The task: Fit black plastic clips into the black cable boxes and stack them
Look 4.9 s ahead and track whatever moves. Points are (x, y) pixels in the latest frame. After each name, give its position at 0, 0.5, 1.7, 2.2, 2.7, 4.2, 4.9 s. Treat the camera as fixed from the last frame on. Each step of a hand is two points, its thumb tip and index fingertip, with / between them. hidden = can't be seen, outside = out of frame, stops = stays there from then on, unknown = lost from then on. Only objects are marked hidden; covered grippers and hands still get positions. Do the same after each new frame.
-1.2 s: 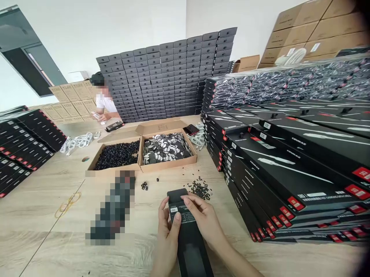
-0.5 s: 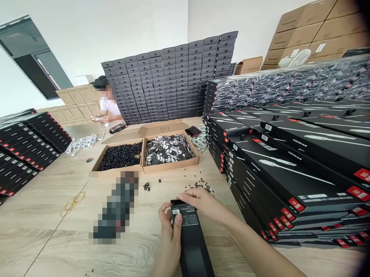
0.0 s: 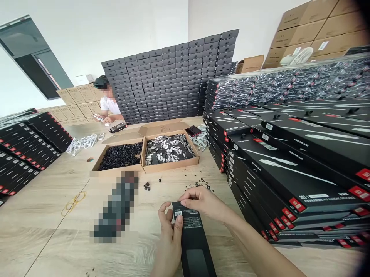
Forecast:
black cable box: (193, 243) (174, 225) (283, 159) stops
black cable box: (117, 206) (117, 206) (117, 203) (130, 207) (186, 233) (185, 228) (201, 245)
left hand: (178, 212)/(172, 204) (150, 199)/(147, 195) (143, 188)/(126, 178) (129, 196)/(131, 190) (178, 232)/(189, 219) (179, 218)/(165, 199) (186, 212)/(187, 210)
right hand: (179, 202)/(179, 204) (186, 237)/(186, 202) unknown

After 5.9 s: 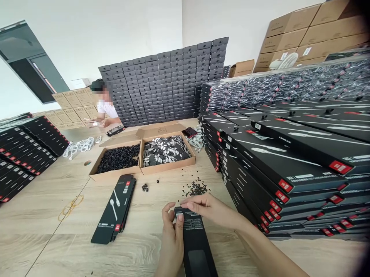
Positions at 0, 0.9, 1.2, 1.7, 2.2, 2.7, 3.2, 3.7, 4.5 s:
black cable box: (195, 245) (167, 247) (156, 237) (159, 235) (165, 239) (166, 236) (173, 238) (171, 236) (174, 238)
small black plastic clip: (158, 181) (158, 181) (158, 181) (162, 186) (166, 200) hidden hidden hidden hidden
small black plastic clip fastener: hidden hidden hidden hidden hidden (181, 194) (185, 202) (187, 206) (183, 207)
left hand: (180, 211)/(177, 204) (143, 228)/(161, 234) (146, 214)/(171, 225) (151, 211)/(165, 219) (159, 215)/(168, 214) (163, 209)/(171, 206) (166, 227)/(171, 204) (167, 225)/(171, 202) (171, 230)/(174, 206)
right hand: (187, 205)/(181, 208) (178, 232)/(170, 220) (160, 183)/(156, 180) (163, 188)/(163, 187) (168, 202)/(167, 200) (182, 196)/(182, 197) (188, 214)/(186, 211) (183, 221)/(185, 215) (183, 211)/(190, 212)

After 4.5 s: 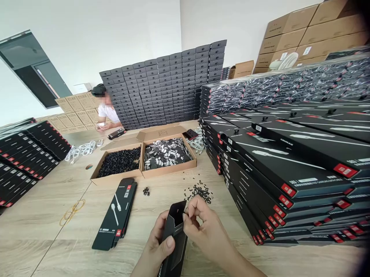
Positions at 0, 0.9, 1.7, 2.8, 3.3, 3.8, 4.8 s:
black cable box: (175, 245) (172, 246) (177, 246) (177, 247) (178, 248) (183, 246) (311, 217)
left hand: (172, 236)/(175, 211) (178, 249)/(182, 221) (179, 246)/(181, 223) (181, 249)/(179, 221) (184, 253)/(181, 220) (184, 256)/(180, 219) (196, 180)/(189, 166)
right hand: (184, 216)/(191, 217) (188, 220)/(190, 226) (184, 214)/(185, 218) (184, 217)/(184, 224) (187, 217)/(193, 222) (183, 216)/(191, 219) (352, 264)/outside

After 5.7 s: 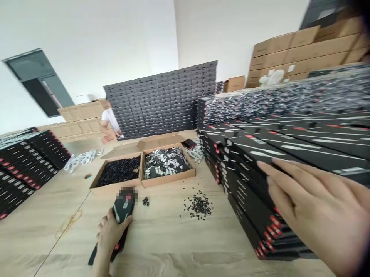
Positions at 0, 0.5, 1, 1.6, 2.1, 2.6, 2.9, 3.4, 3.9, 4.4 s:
black cable box: (116, 219) (149, 234) (173, 239) (177, 240) (166, 238) (164, 229) (171, 254) (189, 254) (194, 257) (194, 257)
left hand: (127, 214)/(110, 210) (138, 220)/(155, 221) unknown
right hand: (264, 181)/(255, 160) (183, 215)/(174, 202) (165, 202)/(170, 197) (166, 199)/(178, 206) (173, 227)/(173, 237) (185, 222)/(188, 224) (173, 223)/(171, 207) (186, 217)/(184, 219) (181, 208)/(180, 218) (180, 215)/(174, 214)

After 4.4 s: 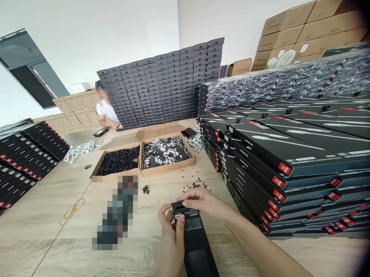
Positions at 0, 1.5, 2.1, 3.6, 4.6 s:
black cable box: (195, 243) (198, 250) (180, 233) (170, 250) (137, 248)
left hand: (178, 211)/(171, 206) (180, 216)/(179, 212) (148, 225)/(141, 226) (176, 236)/(183, 219) (131, 223)/(141, 216)
right hand: (181, 203)/(175, 201) (186, 215)/(178, 210) (193, 228)/(195, 217) (180, 210)/(176, 214) (149, 193)/(147, 197)

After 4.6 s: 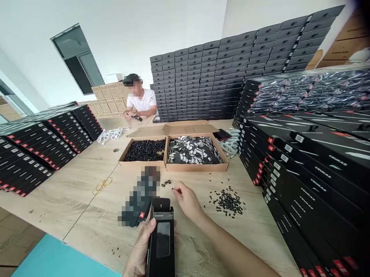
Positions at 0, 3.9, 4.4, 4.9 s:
black cable box: (140, 197) (137, 198) (137, 197) (218, 245)
left hand: (157, 215)/(165, 210) (143, 200)/(126, 190) (139, 196)/(125, 190) unknown
right hand: (175, 189)/(173, 193) (217, 243)/(205, 240) (215, 236)/(205, 237) (203, 197)/(213, 204)

